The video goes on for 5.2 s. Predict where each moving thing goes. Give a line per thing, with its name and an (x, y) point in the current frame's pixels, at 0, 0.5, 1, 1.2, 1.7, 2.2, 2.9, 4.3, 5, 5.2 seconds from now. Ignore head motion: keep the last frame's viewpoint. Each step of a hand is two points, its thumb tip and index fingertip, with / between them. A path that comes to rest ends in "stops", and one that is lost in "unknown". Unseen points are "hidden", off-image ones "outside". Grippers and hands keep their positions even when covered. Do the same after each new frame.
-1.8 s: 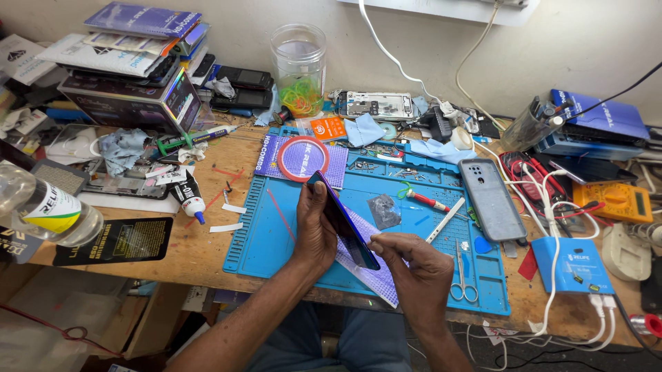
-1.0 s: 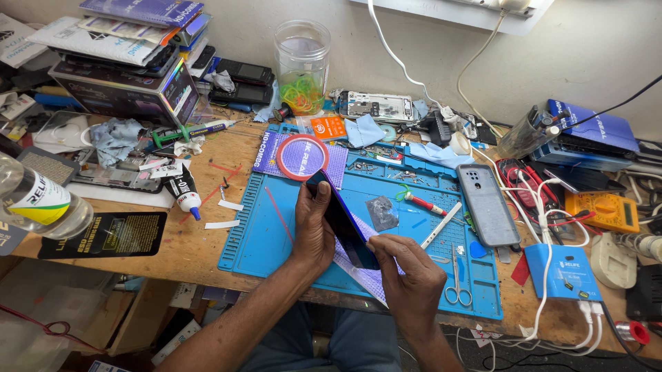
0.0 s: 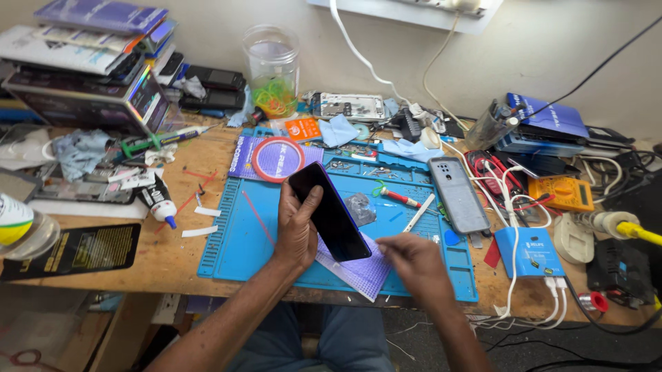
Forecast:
purple smartphone with black screen: (330, 212) (329, 208) (330, 208) (327, 208) (326, 210) (326, 209) (325, 210) (327, 209) (336, 211) (348, 212)
metal tweezers: (419, 213) (419, 213) (417, 210) (448, 211) (401, 225) (400, 224) (388, 226) (387, 225) (413, 207) (418, 215)
left hand: (318, 189)/(307, 168) (321, 189)/(314, 174) (331, 197)/(324, 179) (330, 197)/(322, 180) (327, 197)/(324, 182) (327, 196)/(324, 180) (326, 197)/(322, 183) (330, 195)/(328, 179) (343, 204)/(330, 179) (355, 206)/(343, 176)
right hand: (382, 246)/(376, 239) (356, 248)/(354, 237) (416, 233)/(425, 214) (447, 228)/(458, 200) (394, 230)/(395, 219) (391, 230)/(391, 219) (384, 229)/(382, 220) (388, 227)/(385, 218) (397, 229)/(394, 220) (405, 232)/(404, 223)

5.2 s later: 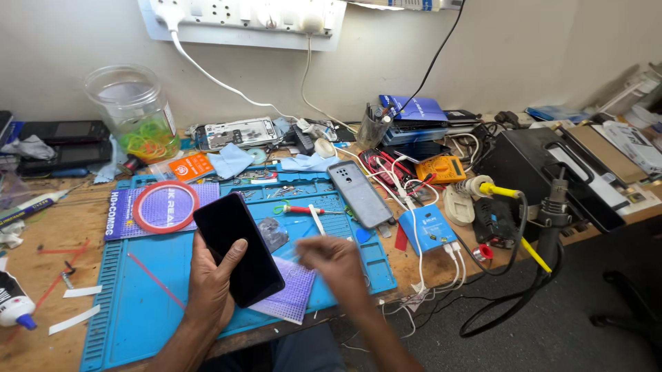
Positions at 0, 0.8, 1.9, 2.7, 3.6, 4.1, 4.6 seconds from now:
purple smartphone with black screen: (239, 249) (201, 259) (207, 263) stops
small blue plastic pry pick: (298, 258) (298, 258) (263, 279) (260, 280) hidden hidden hidden
left hand: (244, 241)/(225, 214) (173, 246)/(195, 222) (202, 246)/(189, 232) (214, 248)/(194, 234) (219, 244)/(193, 236) (218, 247)/(195, 236) (223, 249)/(197, 236)
right hand: (306, 249)/(303, 240) (311, 266)/(314, 250) (264, 282)/(264, 270) (260, 285)/(261, 270) (259, 278)/(261, 266) stops

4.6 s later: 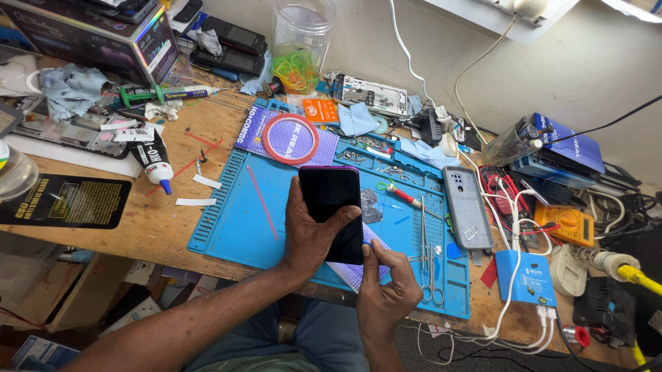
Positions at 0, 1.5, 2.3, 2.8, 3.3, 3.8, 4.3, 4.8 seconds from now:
purple smartphone with black screen: (333, 215) (365, 223) (369, 224) (371, 227) (386, 237) (387, 235) (386, 230) (392, 237)
small blue plastic pry pick: hidden (404, 201) (408, 215) (411, 218) (427, 233) (423, 235) (418, 236) (414, 238)
left hand: (357, 210)/(332, 185) (380, 223)/(384, 207) (385, 223)/(389, 209) (388, 228)/(393, 214) (402, 243)/(410, 224) (405, 243)/(411, 224) (411, 249)/(413, 229) (398, 251)/(392, 237)
right hand: (365, 249)/(372, 244) (406, 211)/(416, 203) (406, 223)/(416, 218) (410, 225)/(419, 222) (431, 243)/(439, 233) (428, 246)/(433, 234) (404, 246)/(398, 232) (416, 246)/(427, 241)

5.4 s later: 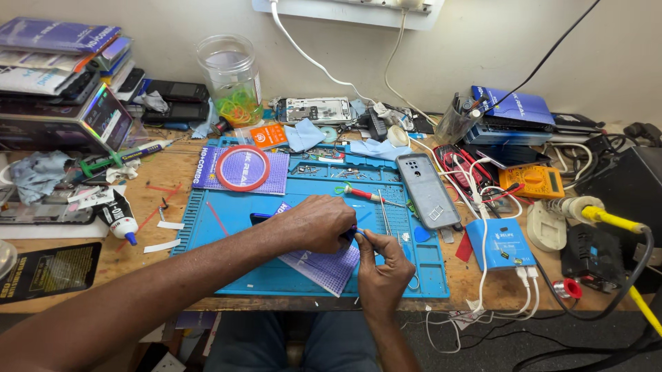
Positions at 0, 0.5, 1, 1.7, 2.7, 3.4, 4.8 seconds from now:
purple smartphone with black screen: (305, 224) (307, 225) (306, 225) (314, 224) (317, 228) (314, 229) (275, 226)
small blue plastic pry pick: (359, 231) (360, 232) (358, 234) (363, 218) (359, 231) hidden hidden
left hand: (339, 243)/(334, 235) (337, 243)/(334, 236) (337, 242)/(334, 236) (327, 247)/(329, 228) (324, 247)/(324, 233) (300, 244)/(304, 227) (276, 235)/(286, 217)
right hand: (359, 236)/(364, 233) (358, 237)/(362, 233) (356, 237)/(363, 235) (369, 226)/(369, 216) (360, 237)/(363, 231) (347, 230)/(347, 226) (288, 226)/(282, 221)

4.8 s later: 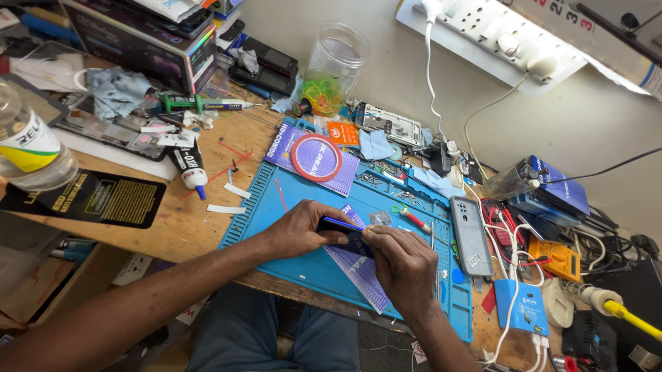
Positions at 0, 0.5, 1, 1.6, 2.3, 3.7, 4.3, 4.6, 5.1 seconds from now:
purple smartphone with black screen: (352, 236) (356, 238) (368, 244) (368, 249) (388, 242) (380, 239) (381, 234) (391, 244) (391, 247)
left hand: (346, 244)/(359, 228) (339, 247)/(344, 230) (321, 243)/(337, 233) (362, 225)/(364, 212) (393, 210)/(395, 203) (380, 205)/(377, 201) (375, 198)/(369, 195) (373, 246)/(379, 212) (370, 278)/(359, 223)
right hand: (369, 242)/(368, 235) (345, 236)/(342, 227) (331, 242)/(325, 233) (430, 268)/(425, 253) (414, 290)/(409, 263) (417, 281)/(411, 250) (408, 286)/(426, 239) (418, 280)/(424, 233) (431, 276)/(431, 236)

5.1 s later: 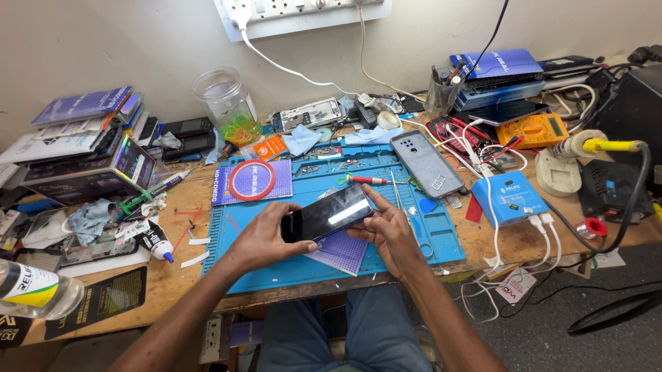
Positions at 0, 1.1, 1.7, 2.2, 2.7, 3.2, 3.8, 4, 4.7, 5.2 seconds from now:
purple smartphone with black screen: (327, 214) (308, 213) (306, 210) (307, 209) (307, 210) (309, 220) (315, 227) (317, 227) (324, 223) (311, 230)
left hand: (315, 249)/(298, 209) (297, 191)/(310, 187) (295, 189)/(309, 184) (295, 189)/(307, 186) (298, 185)/(311, 181) (327, 206)/(333, 192) (325, 253)/(345, 196) (331, 256)/(342, 200) (319, 275)/(346, 266) (304, 266)/(308, 201)
right hand: (369, 219)/(365, 185) (324, 236)/(322, 192) (321, 243)/(318, 197) (322, 247)/(319, 201) (339, 222)/(339, 182) (354, 223)/(343, 201) (345, 243)/(344, 204) (343, 242)/(345, 203) (351, 227)/(328, 216) (333, 226)/(323, 201)

